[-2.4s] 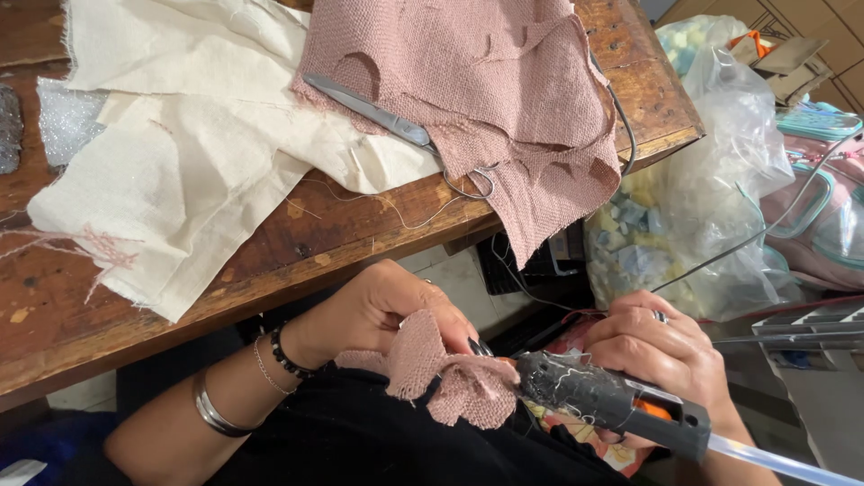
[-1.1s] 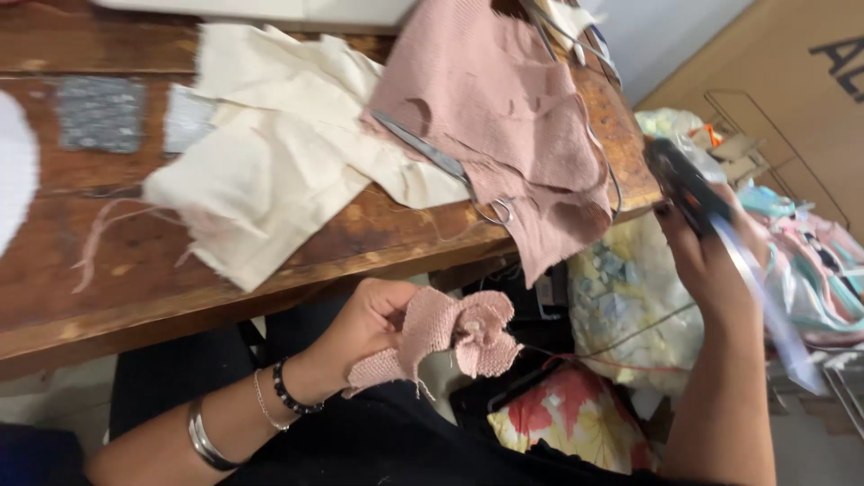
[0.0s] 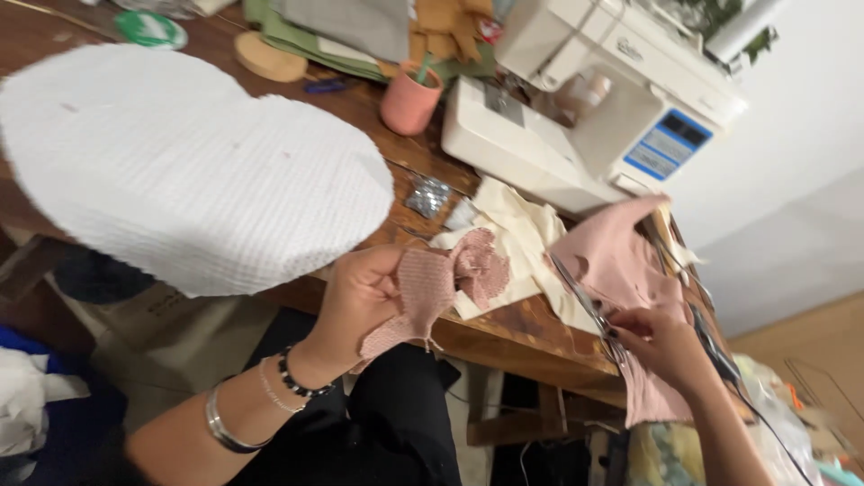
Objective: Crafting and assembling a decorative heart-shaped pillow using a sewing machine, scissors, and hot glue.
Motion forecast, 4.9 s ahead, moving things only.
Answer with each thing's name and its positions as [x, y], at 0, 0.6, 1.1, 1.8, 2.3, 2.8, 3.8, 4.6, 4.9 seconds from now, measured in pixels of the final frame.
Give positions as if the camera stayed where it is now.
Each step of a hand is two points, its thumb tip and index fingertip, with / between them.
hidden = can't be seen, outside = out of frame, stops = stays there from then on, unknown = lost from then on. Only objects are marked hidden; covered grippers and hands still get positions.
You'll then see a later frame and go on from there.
silver scissors: [594, 313] [597, 317] [595, 307] [612, 319] [597, 342] [488, 352] [502, 333] [546, 278] [544, 255]
pink fabric flower: [473, 267] [467, 253] [481, 290] [466, 233] [474, 218] [502, 246] [525, 248] [566, 176] [560, 168]
scalloped pink fabric strip: [416, 300] [398, 299] [405, 324] [403, 282] [407, 276] [442, 289] [456, 288] [499, 216] [485, 250]
left hand: [445, 296]/[445, 280] [455, 283]/[448, 259] [467, 323]/[462, 284] [454, 270]/[443, 233] [465, 255]/[457, 226] [480, 283]/[471, 266] [495, 288]/[487, 262] [531, 215]/[535, 187] [527, 197]/[528, 184]
right hand: [617, 334]/[612, 330] [631, 343]/[633, 337] [628, 336]/[617, 319] [628, 354]/[642, 353] [582, 395]/[574, 390] [504, 421]/[482, 416] [525, 407]/[504, 404] [563, 314]/[542, 333] [554, 294]/[542, 314]

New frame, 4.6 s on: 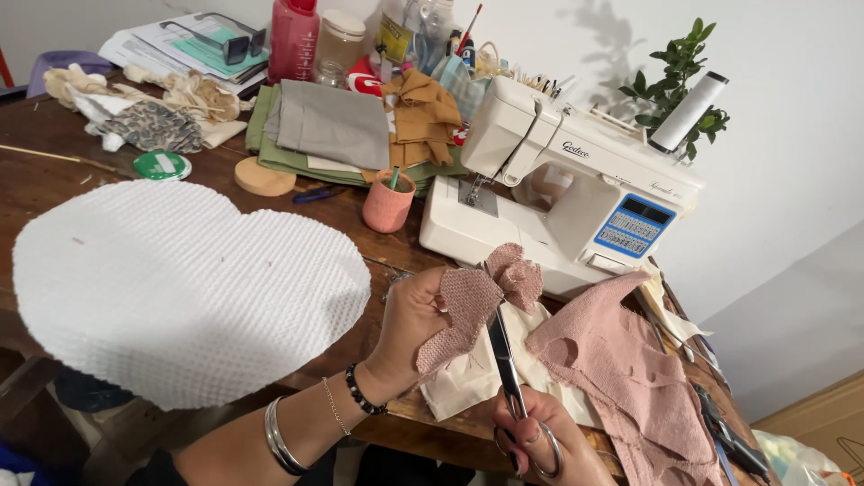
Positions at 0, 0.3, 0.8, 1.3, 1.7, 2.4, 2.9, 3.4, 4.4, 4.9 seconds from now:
silver scissors: [509, 378] [510, 351] [566, 318] [563, 364] stops
pink fabric flower: [513, 275] [511, 266] [475, 245] [364, 357] [383, 368] [424, 463] [420, 460] [422, 452] outside outside
scalloped pink fabric strip: [456, 316] [445, 352] [445, 352] outside [364, 482] [498, 352] stops
left hand: [485, 314]/[484, 288] [483, 296]/[482, 283] [457, 274]/[449, 269] [350, 382]/[338, 371] [371, 378]/[364, 368] [407, 453]/[418, 431] [410, 447]/[424, 428] [409, 450]/[416, 427] [436, 469]/[445, 453] [433, 475]/[440, 459]
right hand: [522, 420]/[513, 438] [518, 395]/[515, 414] [567, 361]/[580, 342] outside outside [443, 452]/[442, 437] [441, 462]/[443, 456] outside/[491, 455] [446, 477]/[460, 478] [447, 470]/[454, 474]

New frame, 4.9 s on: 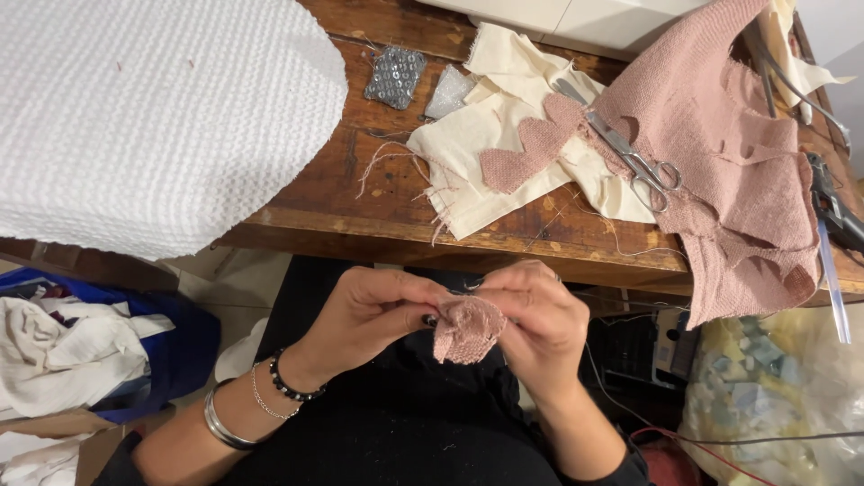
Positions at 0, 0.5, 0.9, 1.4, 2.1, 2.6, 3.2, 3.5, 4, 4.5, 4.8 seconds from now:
pink fabric flower: [467, 329] [471, 328] [458, 291] [470, 316] [456, 303] [469, 331] [466, 357] [453, 355] [439, 325] [451, 287] [461, 290]
left hand: [444, 317]/[453, 299] [443, 321]/[448, 298] [434, 294]/[431, 281] [443, 313]/[447, 297] [428, 301]/[433, 278] [445, 322]/[457, 306] [446, 341]/[457, 331] [433, 336]/[444, 322] [423, 319]/[426, 303] [430, 289]/[429, 285] [436, 295]/[436, 290]
right hand: [464, 308]/[474, 309] [462, 307]/[489, 303] [472, 301]/[478, 292] [471, 313]/[466, 309] [491, 288]/[485, 294] [488, 306]/[474, 284] [466, 330]/[464, 324] [488, 338]/[484, 312] [507, 318]/[523, 314] [459, 311]/[471, 294] [458, 297]/[471, 308]

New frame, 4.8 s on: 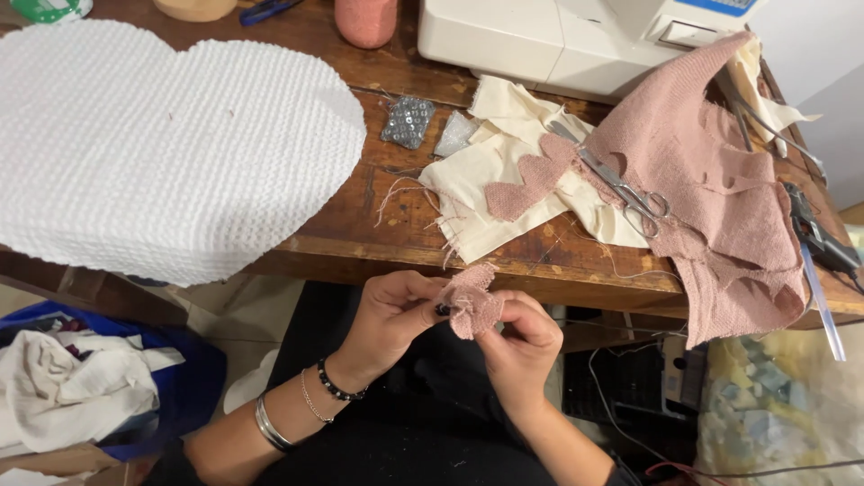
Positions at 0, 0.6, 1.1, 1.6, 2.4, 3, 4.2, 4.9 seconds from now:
pink fabric flower: [471, 301] [460, 307] [467, 315] [434, 271] [453, 325] [453, 331] [461, 331] [462, 337]
left hand: [449, 305]/[448, 299] [440, 310]/[436, 298] [443, 341]/[445, 314] [436, 298]/[424, 294] [435, 328]/[436, 311] [434, 325]/[446, 307] [438, 329]/[444, 310] [438, 334]/[449, 317]
right hand: [469, 308]/[481, 319] [453, 319]/[475, 330] [459, 318]/[486, 310] [467, 314]/[483, 296] [476, 321]/[484, 318] [475, 328]/[470, 323] [495, 313]/[485, 296] [482, 315]/[472, 302]

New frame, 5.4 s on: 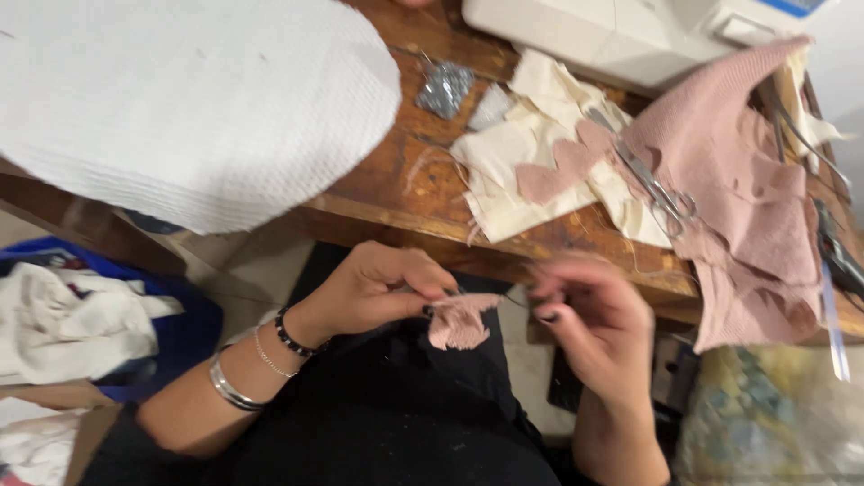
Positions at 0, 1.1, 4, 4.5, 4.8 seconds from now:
pink fabric flower: [460, 320] [383, 141] hidden hidden hidden
left hand: [434, 304]/[442, 296] [375, 173]/[362, 160] unknown
right hand: [541, 303]/[545, 276] [445, 236]/[454, 239] outside outside outside

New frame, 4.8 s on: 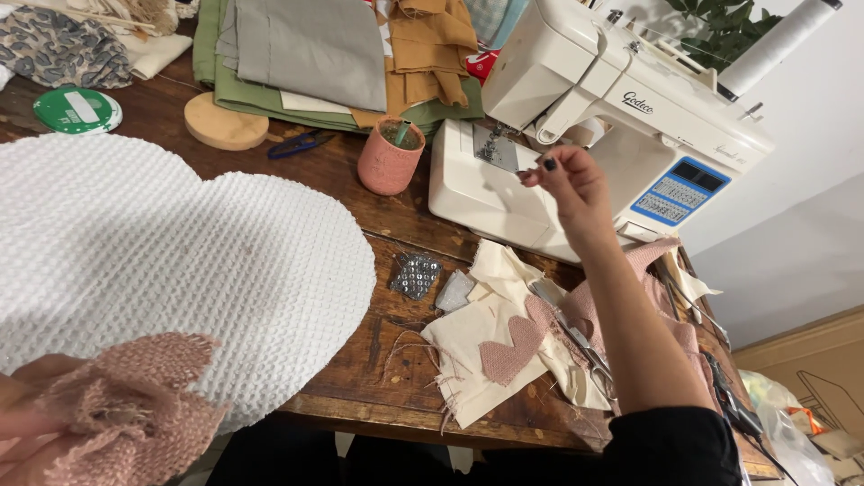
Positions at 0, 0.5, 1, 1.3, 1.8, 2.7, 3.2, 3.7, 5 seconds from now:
pink fabric flower: hidden [263, 416] [253, 401] [221, 414] [200, 389] [150, 407] [54, 436] hidden [188, 443]
blue thread snips: [298, 144] [298, 144] [298, 144] [298, 144] [298, 144] [298, 144] [399, 171] [516, 201] [491, 178]
right hand: [545, 160]/[541, 156] [488, 185]/[497, 164] [468, 180]/[478, 148] [481, 178]/[494, 167] [577, 201]/[593, 201] [384, 241]/[368, 222] [294, 146]/[273, 145] [511, 204]/[507, 208] [497, 189]/[498, 183]

